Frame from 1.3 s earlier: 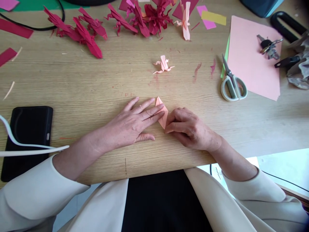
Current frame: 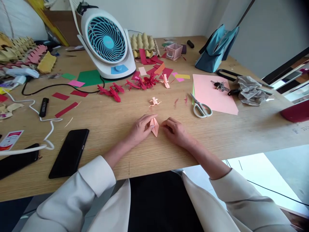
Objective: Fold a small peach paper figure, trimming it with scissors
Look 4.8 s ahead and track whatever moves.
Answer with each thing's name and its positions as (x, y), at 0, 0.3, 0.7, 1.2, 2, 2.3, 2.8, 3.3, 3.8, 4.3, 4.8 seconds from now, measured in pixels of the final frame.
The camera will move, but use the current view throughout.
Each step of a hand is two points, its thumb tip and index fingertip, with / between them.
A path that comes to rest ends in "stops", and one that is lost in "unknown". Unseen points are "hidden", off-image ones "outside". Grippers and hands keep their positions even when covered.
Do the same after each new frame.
left hand: (153, 125)/(158, 115) (151, 124)/(154, 110) (157, 125)/(160, 116) (153, 122)/(150, 124) (155, 121)/(152, 125) (153, 120)/(152, 125) (153, 120)/(152, 123) (153, 123)/(153, 118) (151, 126)/(154, 126) (150, 128)/(155, 130) (152, 132)/(154, 130)
right hand: (166, 128)/(162, 129) (165, 127)/(161, 126) (161, 125)/(160, 120) (153, 124)/(156, 124) (154, 121)/(158, 122) (154, 121)/(158, 123) (155, 120)/(158, 124) (155, 121)/(158, 123) (158, 126)/(158, 122) (161, 131)/(157, 131) (158, 130)/(158, 133)

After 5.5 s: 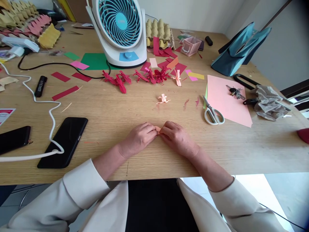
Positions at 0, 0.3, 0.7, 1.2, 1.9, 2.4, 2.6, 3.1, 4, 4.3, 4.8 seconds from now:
left hand: (158, 135)/(160, 136) (155, 135)/(160, 136) (155, 134)/(156, 138) (155, 133)/(155, 136) (155, 132)/(155, 135) (153, 132)/(153, 135) stops

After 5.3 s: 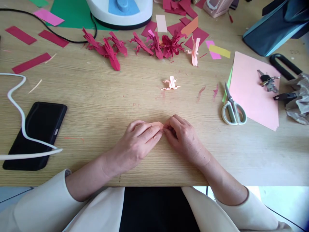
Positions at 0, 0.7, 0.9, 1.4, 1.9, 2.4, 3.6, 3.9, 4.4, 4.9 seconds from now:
left hand: (154, 139)/(165, 133) (148, 143)/(164, 132) (153, 145)/(164, 131) (153, 145)/(164, 132) (153, 145)/(165, 133) (152, 146)/(163, 130) (147, 142)/(156, 132) (143, 141)/(155, 133) (157, 130)/(153, 127) (165, 130)/(164, 124)
right hand: (166, 128)/(167, 132) (178, 134)/(168, 133) (179, 140)/(166, 134) (181, 138)/(169, 135) (185, 139)/(174, 133) (170, 139)/(159, 133) (168, 140)/(158, 134) (168, 140)/(158, 133) (171, 136)/(162, 132) (168, 132)/(168, 135)

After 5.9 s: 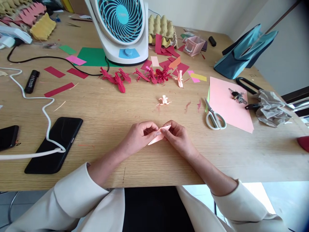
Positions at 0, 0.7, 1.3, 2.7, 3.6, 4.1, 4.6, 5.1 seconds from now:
left hand: (160, 132)/(158, 135) (158, 130)/(156, 133) (159, 131)/(157, 132) (151, 132)/(157, 133) (146, 143)/(155, 135) (144, 144)/(153, 138) (155, 136)/(154, 138) (153, 135)/(154, 139)
right hand: (161, 129)/(164, 132) (167, 124)/(163, 134) (162, 129)/(164, 133) (159, 138)/(156, 138) stops

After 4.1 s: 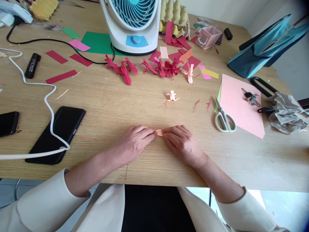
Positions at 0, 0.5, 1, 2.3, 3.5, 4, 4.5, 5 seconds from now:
left hand: (148, 141)/(158, 135) (160, 134)/(159, 136) (159, 133)/(158, 136) (156, 133)/(155, 135) (150, 131)/(150, 133) (152, 141)/(163, 134) (156, 147)/(163, 133) (158, 153)/(165, 134)
right hand: (166, 137)/(162, 139) (166, 137)/(162, 137) (165, 137)/(162, 137) (166, 133)/(163, 135) (166, 132)/(168, 134) (166, 132)/(168, 134) (172, 132)/(170, 134) (168, 134)/(165, 134)

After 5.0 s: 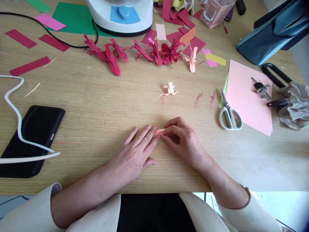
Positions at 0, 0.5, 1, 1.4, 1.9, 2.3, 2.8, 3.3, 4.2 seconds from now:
peach folded paper piece: (160, 132) (160, 132) (163, 132) (163, 132) (164, 132) (164, 133) (165, 131) (165, 132) (164, 137)
left hand: (155, 156)/(162, 136) (156, 158)/(161, 136) (159, 158)/(160, 135) (160, 159)/(160, 135) (160, 159)/(160, 134) (160, 158)/(161, 135) (162, 158)/(162, 135) (161, 157)/(161, 135) (163, 136)/(160, 139)
right hand: (165, 136)/(162, 137) (165, 134)/(165, 138) (173, 135)/(170, 137) (170, 146)/(162, 139) (169, 147)/(163, 139) (171, 147)/(163, 137) (173, 147)/(162, 137) (175, 144)/(169, 144) (166, 140)/(166, 138)

